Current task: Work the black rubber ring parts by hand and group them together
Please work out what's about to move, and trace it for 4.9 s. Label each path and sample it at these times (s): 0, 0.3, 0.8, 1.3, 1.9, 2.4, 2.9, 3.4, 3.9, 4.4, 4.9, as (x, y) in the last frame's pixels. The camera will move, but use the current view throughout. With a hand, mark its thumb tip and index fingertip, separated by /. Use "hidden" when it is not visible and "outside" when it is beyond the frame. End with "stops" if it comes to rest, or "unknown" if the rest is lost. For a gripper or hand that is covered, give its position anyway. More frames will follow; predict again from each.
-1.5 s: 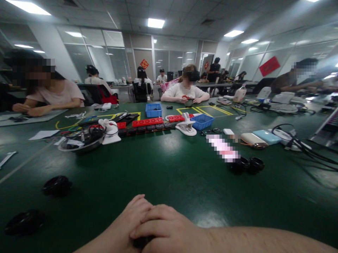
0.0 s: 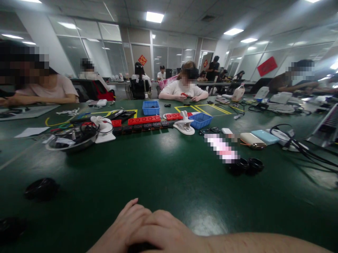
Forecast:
black ring nut: (149, 252) outside hidden hidden hidden hidden outside outside outside outside outside
left hand: (147, 240)/(158, 229) outside/(153, 226) outside/(159, 247) (151, 241)/(160, 233) (150, 246)/(155, 230) (151, 232)/(160, 217) outside/(156, 212) outside/(156, 238) outside/(154, 213) outside/(157, 232) outside/(158, 211)
right hand: outside outside/(137, 242) outside unknown

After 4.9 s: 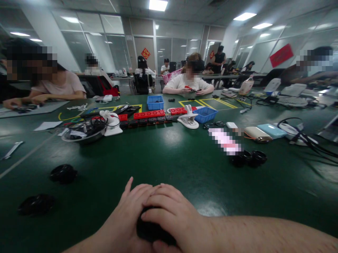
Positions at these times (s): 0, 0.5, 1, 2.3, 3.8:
black threaded ring fitting: (152, 229) (150, 227) hidden (154, 231) (151, 236)
black ring nut: (156, 228) (155, 227) hidden (156, 229) (153, 234)
left hand: (156, 244)/(164, 195) (152, 232)/(157, 220) (153, 241)/(166, 208) (159, 241)/(161, 217) outside/(169, 210)
right hand: (149, 251)/(139, 223) (152, 238)/(146, 231) (150, 249)/(139, 244) (147, 249)/(143, 224) outside/(138, 237)

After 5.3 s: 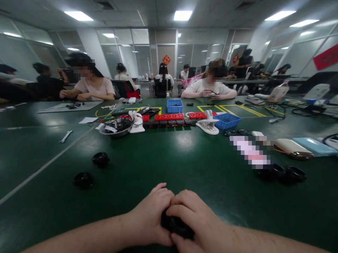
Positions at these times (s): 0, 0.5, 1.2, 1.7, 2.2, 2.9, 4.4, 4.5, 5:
black threaded ring fitting: (174, 224) (177, 230) (170, 224) (173, 211) (172, 216) (171, 224) (174, 224) (174, 223) (170, 224)
black ring nut: (177, 223) (180, 229) (174, 225) (177, 210) (176, 215) (174, 224) (177, 223) (177, 222) (173, 226)
left hand: (176, 244)/(181, 215) (178, 252)/(185, 211) (178, 242)/(180, 219) (178, 225)/(177, 200) (175, 244)/(180, 227) (176, 235)/(178, 220) (174, 240)/(181, 215) (175, 241)/(182, 213) (172, 235)/(177, 219)
right hand: (175, 236)/(167, 219) (172, 252)/(164, 214) (183, 239)/(170, 229) (170, 229)/(167, 199) (172, 251)/(162, 238) (171, 238)/(166, 224) (175, 242)/(167, 211) (169, 243)/(168, 207) (169, 238)/(165, 221)

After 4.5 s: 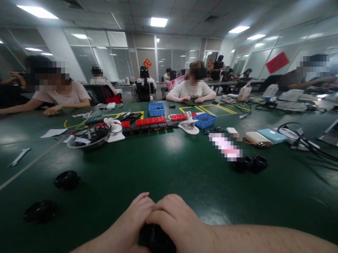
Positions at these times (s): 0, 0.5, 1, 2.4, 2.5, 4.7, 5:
black threaded ring fitting: (154, 238) (150, 240) (157, 242) (151, 204) (151, 203) hidden hidden
black ring nut: (157, 236) (154, 241) (159, 241) (173, 182) (172, 183) (178, 188) (178, 188)
left hand: outside/(165, 223) (154, 251)/(159, 231) (162, 250)/(166, 220) (152, 212)/(153, 198) (152, 213)/(153, 199) outside outside
right hand: outside/(145, 223) outside/(142, 240) outside/(148, 228) (162, 190)/(172, 181) (163, 191)/(172, 182) (183, 163)/(184, 157) (219, 195)/(213, 181)

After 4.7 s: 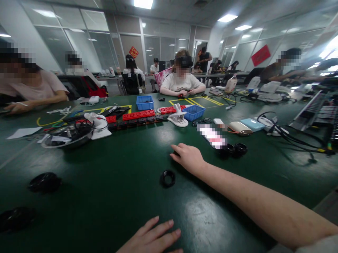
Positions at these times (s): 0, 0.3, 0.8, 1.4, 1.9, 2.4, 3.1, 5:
left hand: outside/(184, 250) outside outside/(182, 252) outside/(183, 249) outside/(181, 252) outside outside (14, 167)/outside
right hand: (172, 155)/(173, 148) (204, 180)/(200, 169) (234, 168)/(236, 158) (234, 161)/(240, 151) (156, 187)/(159, 168) (161, 177)/(162, 173) (215, 191)/(212, 188) unknown

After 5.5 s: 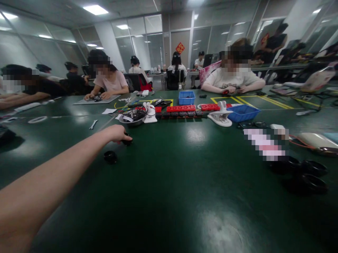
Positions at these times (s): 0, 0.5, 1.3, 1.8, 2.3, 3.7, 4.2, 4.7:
black ring nut: hidden (323, 174) (192, 197) hidden hidden (191, 198) stops
black threaded ring fitting: (127, 139) (186, 146) (187, 196) hidden hidden (188, 197) stops
left hand: (131, 139)/(126, 140) (192, 150)/(183, 146) (189, 199)/(190, 193) unknown

